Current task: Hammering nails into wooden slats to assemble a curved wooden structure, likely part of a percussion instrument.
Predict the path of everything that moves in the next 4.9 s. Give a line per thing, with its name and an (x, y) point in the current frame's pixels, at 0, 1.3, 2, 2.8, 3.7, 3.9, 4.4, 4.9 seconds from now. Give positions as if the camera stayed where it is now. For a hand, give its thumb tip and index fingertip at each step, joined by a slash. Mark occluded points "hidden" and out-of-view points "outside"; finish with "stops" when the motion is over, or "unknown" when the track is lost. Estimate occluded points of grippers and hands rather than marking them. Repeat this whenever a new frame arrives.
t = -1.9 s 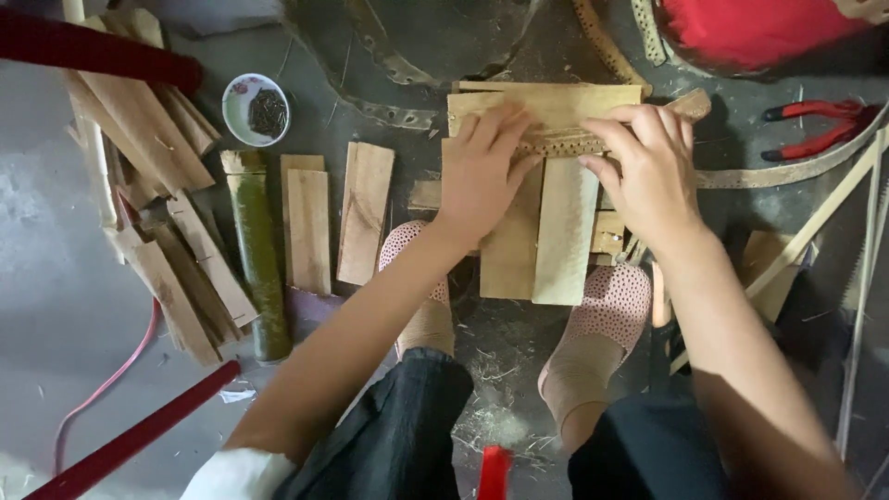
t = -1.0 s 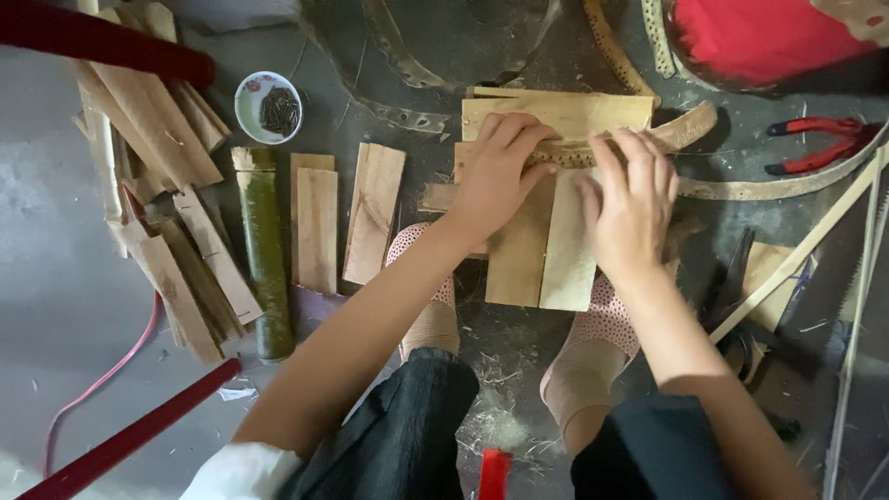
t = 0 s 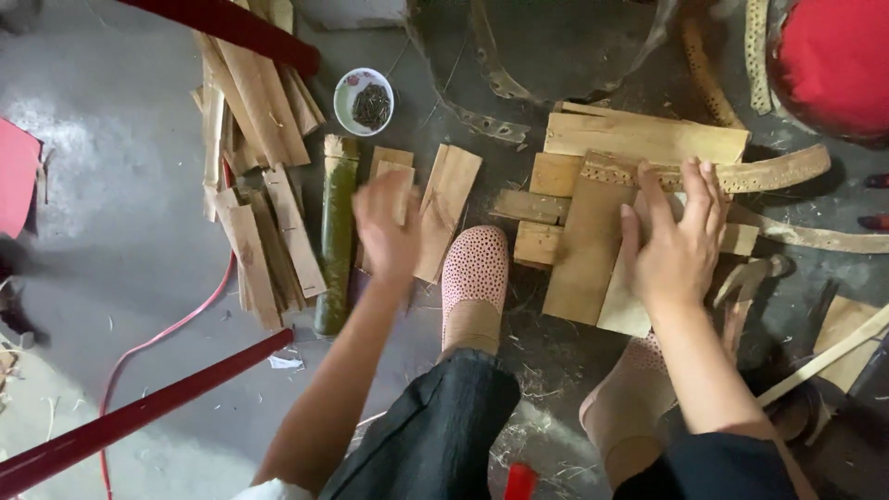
small metal nail: hidden hidden (588, 164) (605, 168) stops
left hand: (412, 190)/(409, 173) (347, 92)/(350, 82) (583, 168)/(584, 157) (599, 169)/(602, 163) (596, 171)/(598, 165) (596, 172)/(598, 167) (596, 172)/(595, 167) (594, 182)/(596, 170)
right hand: (620, 204)/(637, 170) (630, 210)/(644, 170) (628, 204)/(645, 168) (632, 204)/(648, 167) (628, 203)/(640, 166) (627, 203)/(639, 168) (629, 205)/(643, 170) (772, 310)/(805, 285)

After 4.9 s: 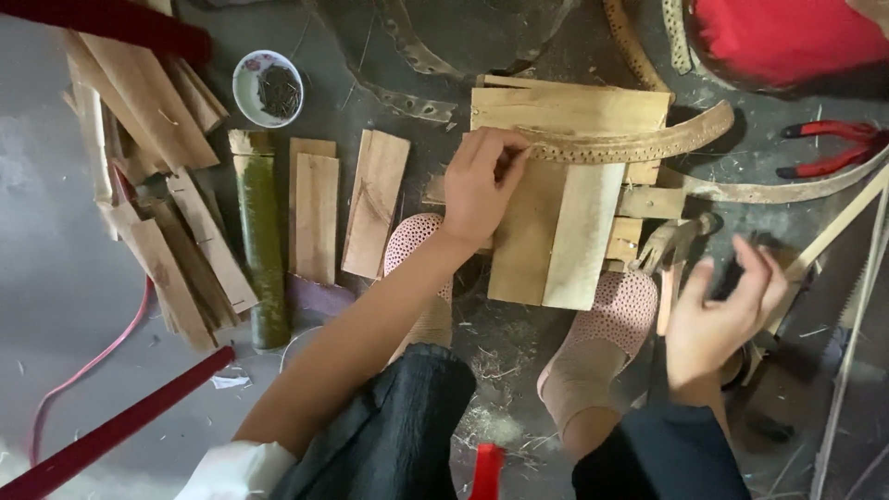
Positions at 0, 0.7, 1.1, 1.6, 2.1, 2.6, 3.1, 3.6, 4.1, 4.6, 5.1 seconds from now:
claw hammer with wooden handle: (676, 258) (691, 273) (713, 259) (596, 189) (588, 181) (582, 179) (580, 177) (600, 174) (580, 175) (586, 178) (575, 176)
left hand: (523, 156)/(523, 143) (523, 156)/(522, 143) (522, 157)/(515, 134) (522, 150)/(500, 128) (523, 154)/(504, 130) (519, 153)/(499, 127) (521, 154)/(508, 131) (523, 152)/(519, 150) stops
right hand: (705, 265)/(732, 238) (689, 295)/(694, 290) (698, 274)/(680, 266) (572, 207)/(598, 214) (569, 200)/(598, 205) (560, 199)/(590, 200) (559, 194)/(582, 192) (576, 192)/(604, 189) (560, 194)/(590, 195) (566, 199)/(594, 184) (559, 196)/(586, 193)

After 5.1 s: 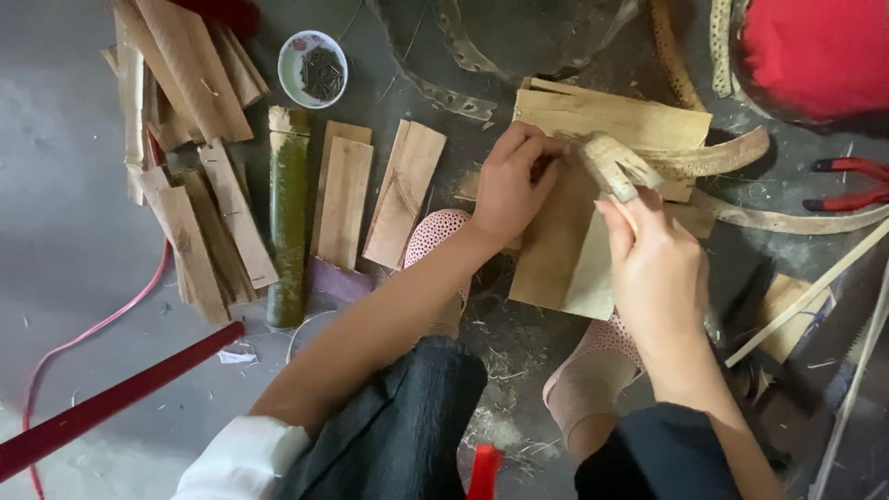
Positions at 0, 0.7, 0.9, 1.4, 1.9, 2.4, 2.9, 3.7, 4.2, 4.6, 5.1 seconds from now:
claw hammer with wooden handle: (621, 186) (625, 192) (629, 191) (811, 266) (760, 309) (730, 296) (727, 300) (664, 192) (623, 179) stops
left hand: (562, 163)/(558, 155) (560, 163)/(557, 156) (561, 160)/(557, 155) (560, 159)/(556, 151) (562, 163)/(553, 127) (587, 228)/(585, 170) (588, 231)/(575, 154) (584, 232)/(569, 157) stops
right hand: (598, 205)/(623, 204) (601, 208)/(623, 203) (599, 206)/(622, 204) (772, 272)/(767, 274) (718, 320)/(735, 318) (682, 309)/(711, 310) (694, 314)/(717, 315) (638, 219)/(652, 222) (603, 198)/(628, 222) (597, 194)/(623, 219) (614, 195)/(645, 230)

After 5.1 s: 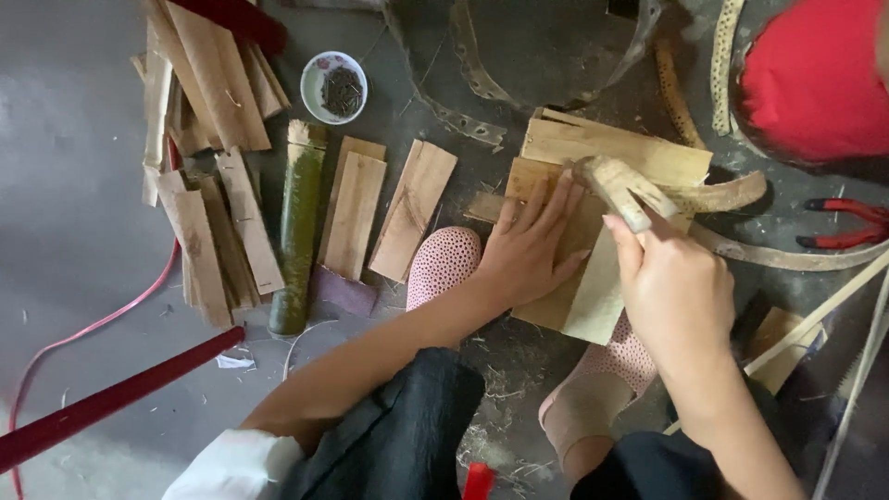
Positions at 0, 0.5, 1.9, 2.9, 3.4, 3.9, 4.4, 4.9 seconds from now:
claw hammer with wooden handle: (628, 206) (620, 210) (783, 311) (697, 331) (711, 331) stops
right hand: (618, 222)/(647, 257) (600, 225)/(633, 254) (751, 309)/(789, 311) (664, 342)/(713, 334) (596, 352)/(631, 306) (631, 320)/(657, 287) (580, 253)/(618, 210) (576, 253)/(621, 206)

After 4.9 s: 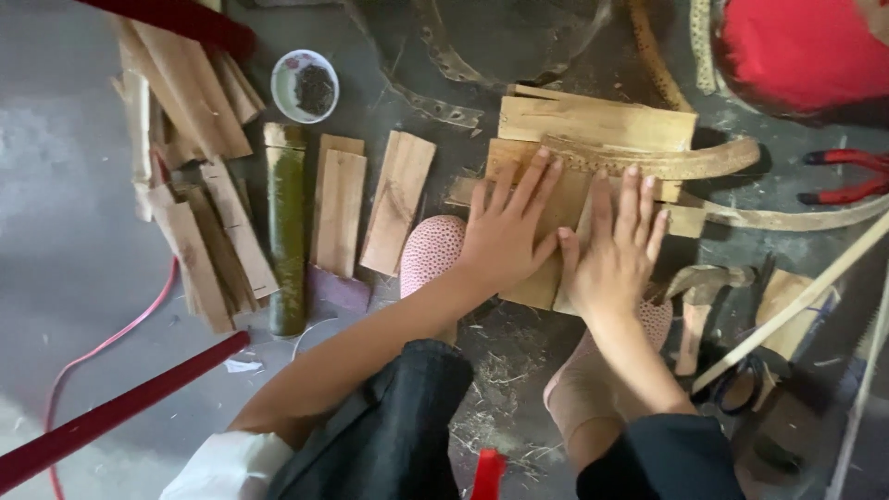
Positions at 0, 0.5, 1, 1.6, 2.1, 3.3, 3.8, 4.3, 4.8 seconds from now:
small metal nail: hidden hidden hidden hidden hidden hidden (572, 120) (624, 151) (626, 149)
left hand: (558, 232)/(559, 162) (338, 124)/(332, 108) (307, 99)/(307, 92) (305, 99)/(308, 89) (278, 94)/(270, 83) (597, 175)/(603, 169) (569, 131)/(575, 115) (612, 160)/(615, 146) (621, 149)/(623, 142)
right hand: (558, 229)/(599, 176) (557, 226)/(603, 172) (556, 228)/(600, 172) (558, 224)/(604, 170) (560, 224)/(605, 170) (562, 220)/(608, 174) (577, 211)/(639, 165) (582, 211)/(642, 165) (574, 213)/(636, 163)

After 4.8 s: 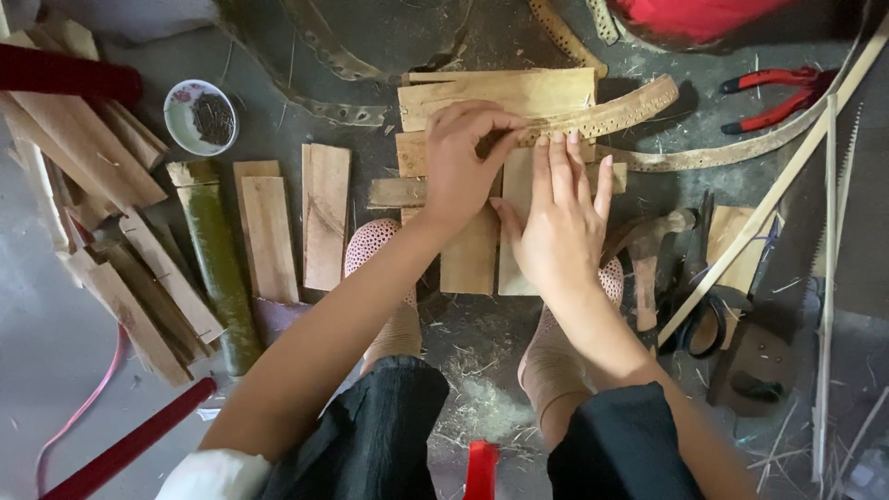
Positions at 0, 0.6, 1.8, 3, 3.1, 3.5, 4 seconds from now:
claw hammer with wooden handle: (645, 256) (645, 256) (645, 256) (595, 176) (590, 173) (580, 164) (586, 157)
left hand: (521, 129)/(520, 122) (529, 132)/(527, 127) (530, 141)/(516, 128) (520, 144)/(505, 128) (521, 144)/(505, 130) (521, 145)/(506, 128) (515, 141)/(501, 124)
right hand: (495, 200)/(541, 140) (495, 203)/(540, 142) (640, 255)/(675, 244) (579, 194)/(598, 208) (570, 185)/(593, 203) (559, 183)/(585, 197) (567, 181)/(587, 196)

